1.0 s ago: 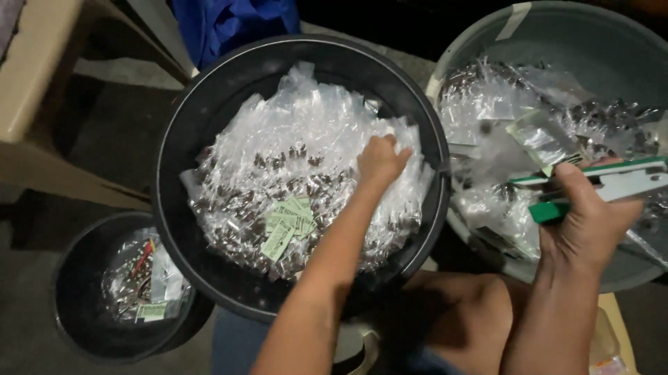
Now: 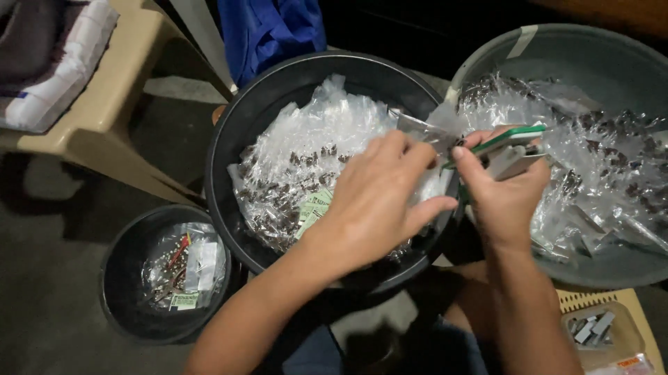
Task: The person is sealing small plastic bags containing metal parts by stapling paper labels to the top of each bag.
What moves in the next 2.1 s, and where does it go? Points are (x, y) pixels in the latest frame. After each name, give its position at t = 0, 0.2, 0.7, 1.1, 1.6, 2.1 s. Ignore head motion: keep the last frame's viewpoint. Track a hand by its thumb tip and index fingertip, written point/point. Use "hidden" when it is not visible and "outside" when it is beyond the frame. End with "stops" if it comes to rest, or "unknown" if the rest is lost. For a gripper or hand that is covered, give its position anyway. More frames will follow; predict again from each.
green and white stapler: (503, 152) (509, 166) (508, 174) (478, 147) (455, 147) (468, 155)
bunch of clear plastic bags of small parts: (430, 156) (423, 178) (414, 217) (420, 204) (401, 215) (393, 210)
left hand: (449, 192)/(430, 156) (439, 164)/(436, 127) (428, 196)/(446, 174) (427, 185)/(423, 170) (406, 185)/(396, 177) (386, 179)/(376, 179)
right hand: (458, 150)/(473, 144) (458, 163)/(480, 155) (455, 177)/(476, 164) (477, 114)/(471, 131) (456, 115)/(451, 139) (506, 124)/(479, 143)

